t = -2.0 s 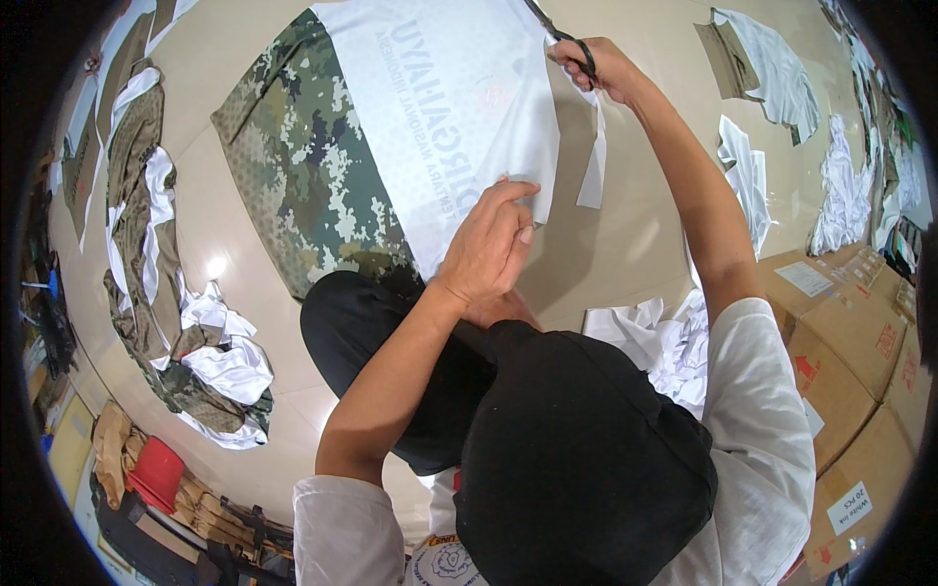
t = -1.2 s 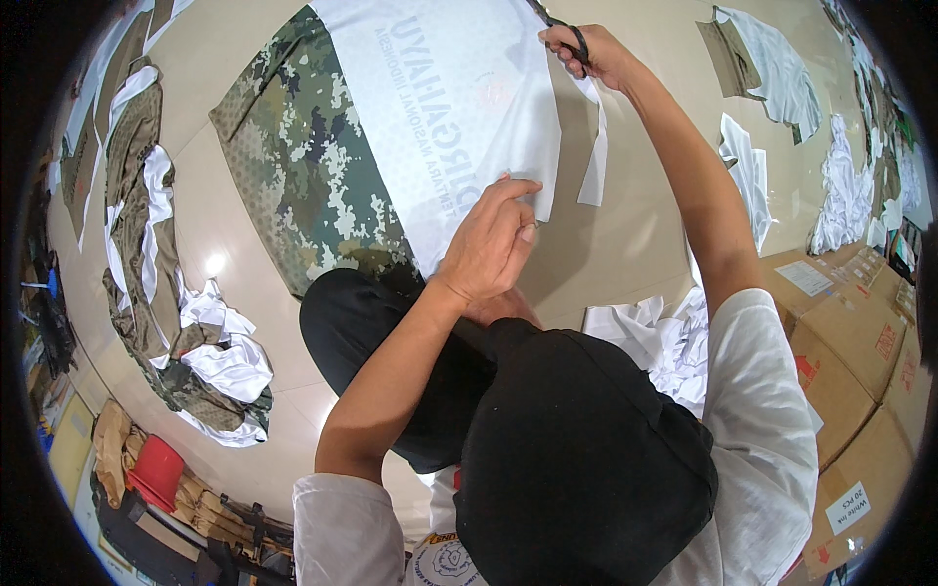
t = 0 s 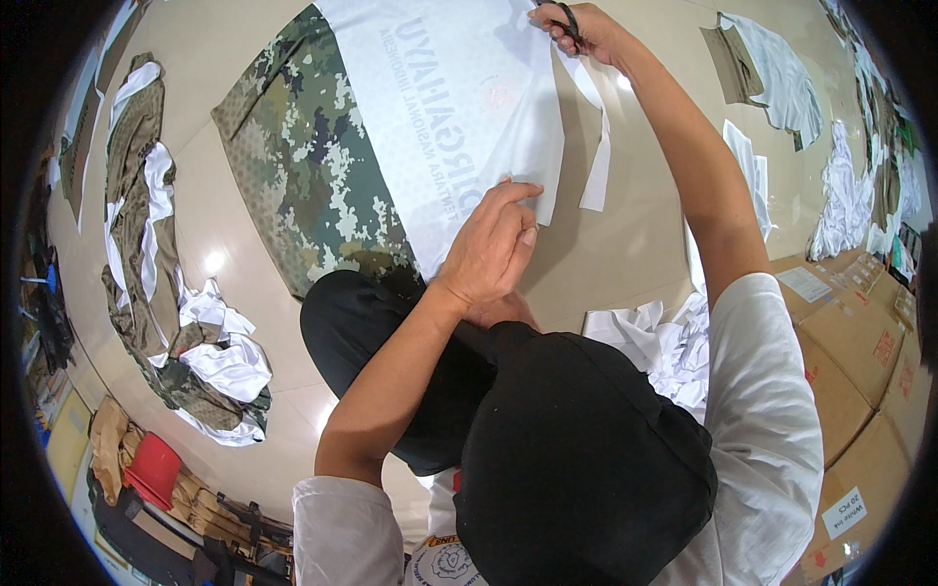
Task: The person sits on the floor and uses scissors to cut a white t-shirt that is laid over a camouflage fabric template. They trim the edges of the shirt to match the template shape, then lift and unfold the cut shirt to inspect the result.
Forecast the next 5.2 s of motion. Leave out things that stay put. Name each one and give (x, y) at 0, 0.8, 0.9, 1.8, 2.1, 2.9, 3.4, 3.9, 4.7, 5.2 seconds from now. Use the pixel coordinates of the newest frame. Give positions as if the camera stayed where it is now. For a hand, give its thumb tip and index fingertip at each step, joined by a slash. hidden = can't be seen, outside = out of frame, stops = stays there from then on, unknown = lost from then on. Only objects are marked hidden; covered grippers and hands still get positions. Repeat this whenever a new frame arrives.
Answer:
black scissors: (564, 16) (571, 20) (572, 20) (562, 17) (564, 17) (627, 268) (639, 344) (638, 344) (653, 326) (642, 327)
camouflage and white printed shirt panel: (399, 138) (398, 137) (399, 137) (399, 137) (399, 136) (352, 104) (701, 13) (823, 91) stops
white fabric with olive-brown patch: (749, 173) (749, 173) (749, 173) (749, 173) (749, 173) (749, 173) (749, 173) (749, 173) (749, 173) (798, 336)
narrow white fabric strip: (602, 146) (602, 146) (602, 146) (602, 146) (602, 146) (646, 244) hidden hidden hidden hidden
left hand: (531, 231)/(528, 223) (532, 230)/(530, 222) (532, 230)/(530, 223) (531, 230)/(530, 223) (527, 219)/(523, 209) (371, 171)/(349, 158) (803, 41)/(783, 12) (453, 147)/(452, 125) (322, 309)/(311, 294) (286, 311)/(286, 303)
right hand: (531, 12)/(542, 26) (534, 11)/(550, 23) (534, 11)/(550, 22) (543, 22)/(563, 29) (546, 6)/(561, 16) (614, 272)/(632, 273) (620, 342)/(636, 347) (617, 347)/(636, 347) (626, 336)/(650, 335) (656, 280)/(675, 267)

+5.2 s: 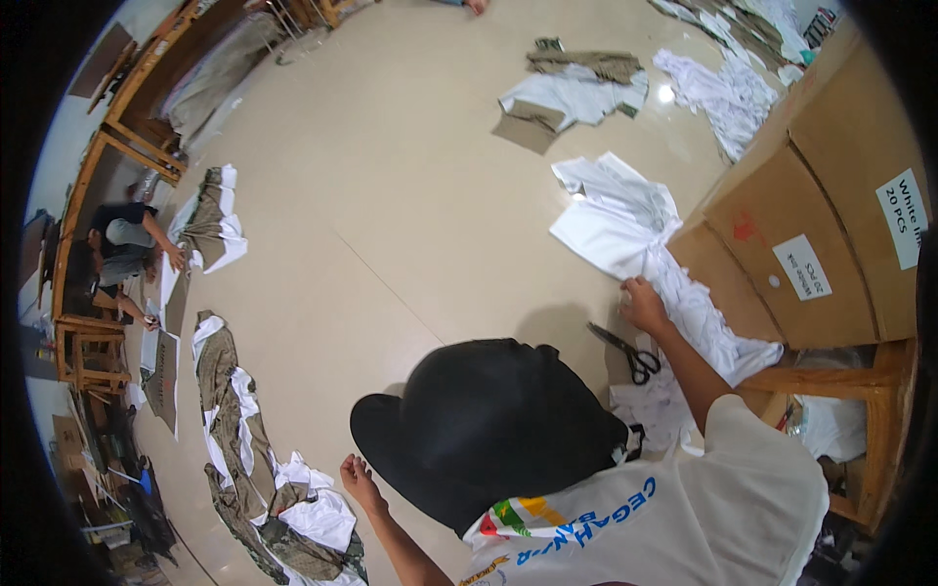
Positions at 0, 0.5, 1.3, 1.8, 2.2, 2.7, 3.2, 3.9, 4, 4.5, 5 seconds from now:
white fabric with olive-brown patch: (616, 217) (514, 243) (399, 280) (407, 300) (412, 296) (423, 286) (433, 315) (333, 266) (318, 247) (361, 269) (335, 295)
left hand: (355, 459)/(355, 456) (396, 374)/(388, 365) (380, 358)/(357, 357) (342, 400)/(330, 393) (423, 358)/(410, 354) (382, 365)/(379, 369) (331, 431)/(344, 421) (189, 403)/(192, 393) (186, 400)/(186, 388) (265, 398)/(240, 401) (372, 244)/(374, 226)
right hand: (620, 308)/(626, 287) (435, 291)/(428, 287) (480, 290)/(484, 285) (525, 241)/(525, 233) (534, 246)/(531, 240) (565, 242)/(562, 236) (580, 281)/(579, 286) (454, 124)/(451, 127) (463, 87)/(459, 89) (464, 177)/(456, 180) (388, 251)/(388, 200)

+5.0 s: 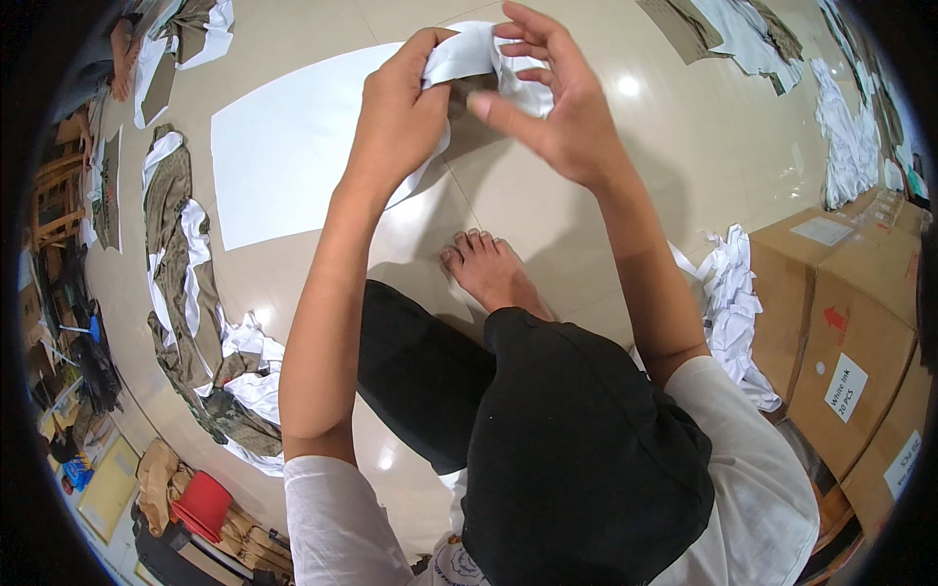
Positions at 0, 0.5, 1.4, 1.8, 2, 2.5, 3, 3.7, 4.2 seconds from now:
white fabric with olive-brown patch: (344, 132) (351, 94) (319, 115) (351, 94) (347, 35) (444, 115) (453, 116) (474, 127) (448, 68)
left hand: (446, 71)/(457, 44) (207, 46)/(202, 9) unknown
right hand: (480, 96)/(510, 15) (570, 75)/(564, 64) (445, 185)/(454, 135) (618, 55)/(616, 41) outside (684, 104)/(685, 93) (653, 131)/(646, 123) (658, 75)/(685, 79) outside

